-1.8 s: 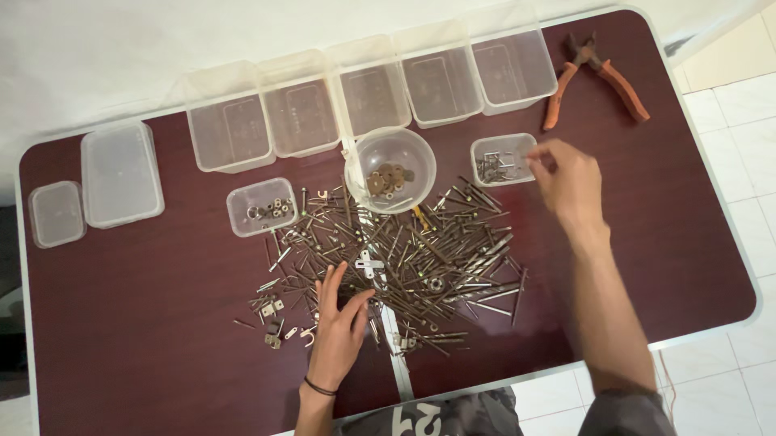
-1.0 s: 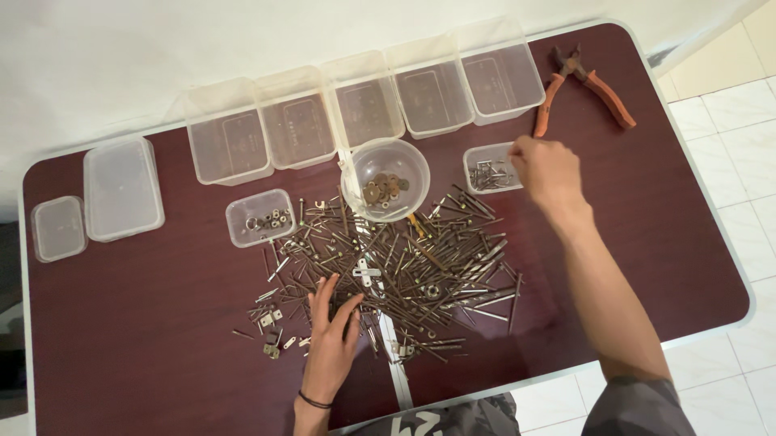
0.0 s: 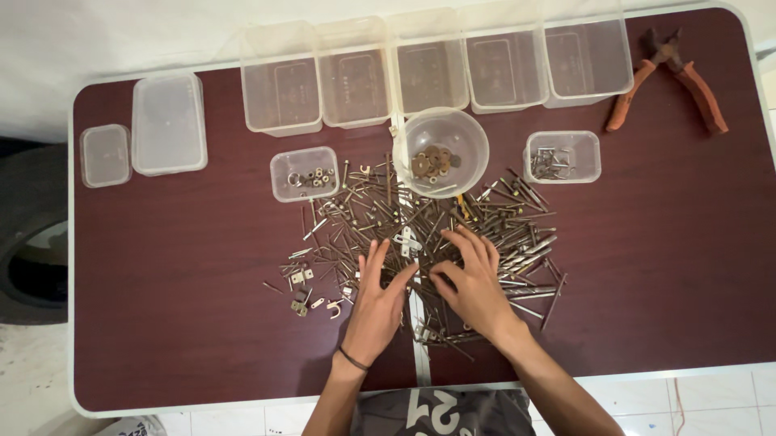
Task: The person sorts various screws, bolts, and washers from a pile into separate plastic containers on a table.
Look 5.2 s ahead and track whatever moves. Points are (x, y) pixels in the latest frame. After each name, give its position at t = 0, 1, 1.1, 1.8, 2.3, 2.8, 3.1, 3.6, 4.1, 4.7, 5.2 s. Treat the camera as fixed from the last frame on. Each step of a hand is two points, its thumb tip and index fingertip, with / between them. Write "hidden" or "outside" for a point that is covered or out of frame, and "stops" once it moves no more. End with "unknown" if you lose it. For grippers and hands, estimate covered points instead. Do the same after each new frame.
left hand: (400, 290)/(414, 265) (402, 279)/(418, 257) (400, 280)/(414, 260) (389, 287)/(410, 263) (376, 278)/(378, 263) (383, 286)/(390, 269) (355, 277)/(354, 259) (370, 290)/(370, 278) (393, 299)/(389, 273) (396, 265)/(388, 236) (386, 279)/(378, 250)
right hand: (435, 281)/(436, 273) (454, 258)/(447, 239) (449, 260)/(439, 247) (423, 261)/(415, 241) (435, 251)/(440, 246) (409, 272)/(404, 259) (404, 280)/(406, 270) (410, 271)/(412, 260) (410, 272)/(407, 247) (424, 266)/(419, 240) (420, 267)/(417, 243)

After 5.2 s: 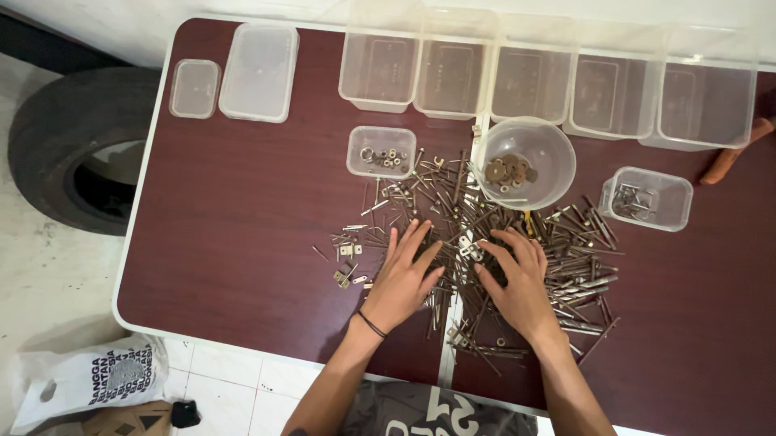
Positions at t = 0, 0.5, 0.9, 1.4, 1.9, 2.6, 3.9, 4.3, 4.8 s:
left hand: (442, 272)/(440, 242) (463, 265)/(465, 226) (455, 270)/(455, 240) (478, 257)/(477, 220) (483, 280)/(483, 239) (469, 269)/(465, 238) (462, 271)/(462, 253) (465, 260)/(468, 232) (468, 250)/(468, 223)
right hand: (477, 269)/(481, 244) (487, 264)/(489, 241) (493, 238)/(497, 213) (499, 241)/(502, 220) (506, 286)/(527, 247) (523, 286)/(531, 272) (504, 289)/(512, 266) (486, 257)/(488, 239) (482, 247)/(485, 232)

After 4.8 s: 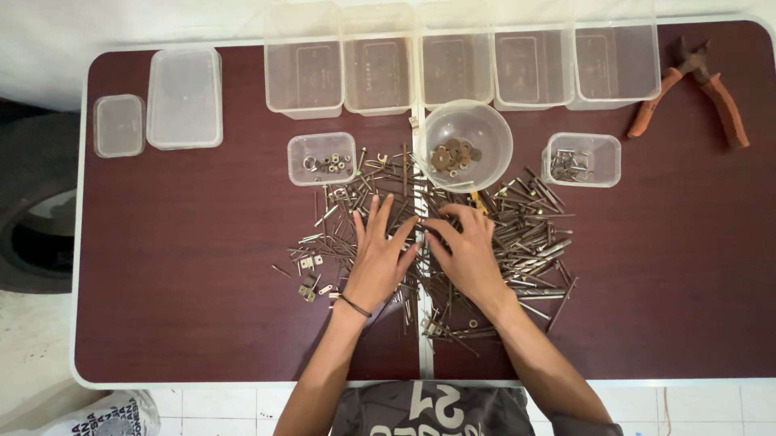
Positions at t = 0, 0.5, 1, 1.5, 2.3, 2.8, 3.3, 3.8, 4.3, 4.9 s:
left hand: (418, 247)/(414, 220) (414, 242)/(414, 218) (412, 244)/(412, 222) (405, 252)/(407, 238) (406, 256)/(410, 243) (409, 262)/(414, 248) (477, 310)/(484, 293) (455, 303)/(454, 290) (422, 282)/(426, 274) (406, 276)/(411, 256)
right hand: (431, 241)/(431, 225) (426, 232)/(428, 223) (427, 232)/(423, 219) (426, 241)/(426, 232) (579, 171)/(587, 165) (584, 169)/(587, 166) (611, 248)/(616, 238) (553, 271)/(557, 256) (517, 275)/(516, 259) (478, 269)/(480, 245)

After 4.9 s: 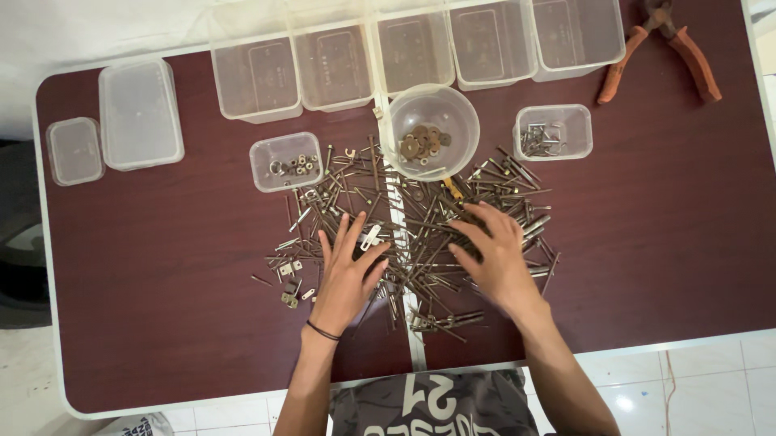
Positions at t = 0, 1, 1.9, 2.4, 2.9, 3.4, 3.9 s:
left hand: (386, 266)/(388, 245) (389, 278)/(377, 277) (364, 264)/(382, 248) (349, 264)/(360, 250) (373, 281)/(371, 271) (392, 338)/(394, 325) (396, 296)/(395, 283)
right hand: (456, 250)/(455, 225) (461, 253)/(461, 243) (430, 297)/(433, 288) (408, 291)/(414, 285) (444, 261)/(448, 257) (470, 237)/(475, 221) (464, 235)/(468, 219)

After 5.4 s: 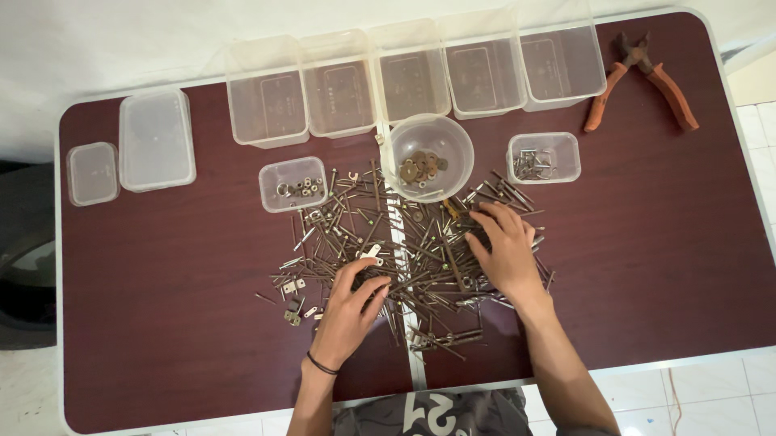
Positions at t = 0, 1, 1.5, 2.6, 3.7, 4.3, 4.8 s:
large rusty bolt: (456, 268) (456, 268) (445, 257) (523, 209) (580, 38) (569, 52) (572, 67)
left hand: (386, 292)/(387, 280) (377, 290)/(378, 276) (382, 290)/(382, 276) (382, 281)/(383, 270) (370, 263)/(373, 254) (372, 263)/(373, 251) (367, 265)/(368, 258)
right hand: (469, 238)/(474, 212) (471, 254)/(474, 240) (446, 269)/(448, 245) (516, 217)/(524, 182) (575, 40)/(570, 31) (574, 52)/(575, 45) (542, 158)/(543, 142)

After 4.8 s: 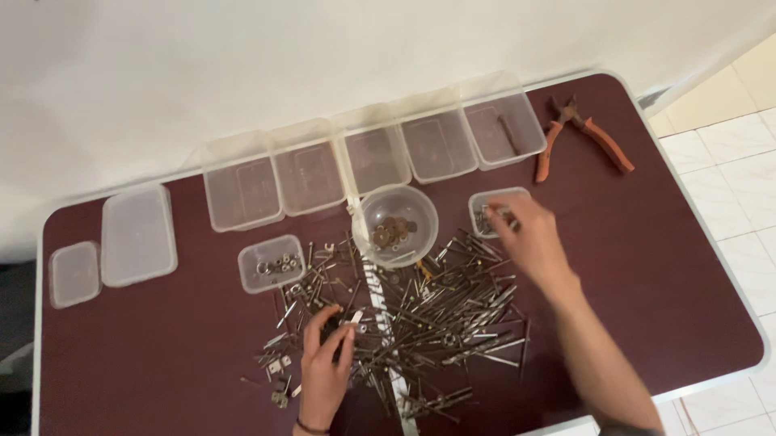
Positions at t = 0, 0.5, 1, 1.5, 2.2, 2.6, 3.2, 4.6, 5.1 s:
round clear plastic bowl of washers: (396, 226) (396, 226) (396, 226) (403, 224) (530, 265) (555, 248) stops
left hand: (350, 331)/(350, 324) (349, 328)/(338, 314) (349, 333)/(344, 320) (346, 333)/(340, 318) (345, 329)/(342, 315) (340, 331)/(338, 316) (338, 332)/(336, 318) (390, 320)/(376, 296) (372, 321)/(368, 306)
right hand: (491, 213)/(489, 199) (428, 320)/(425, 305) (423, 286)/(434, 254) (431, 247)/(441, 219) (565, 292)/(574, 266) (583, 277)/(594, 257) (498, 285)/(502, 270) (409, 275)/(415, 240) (457, 241)/(468, 217)

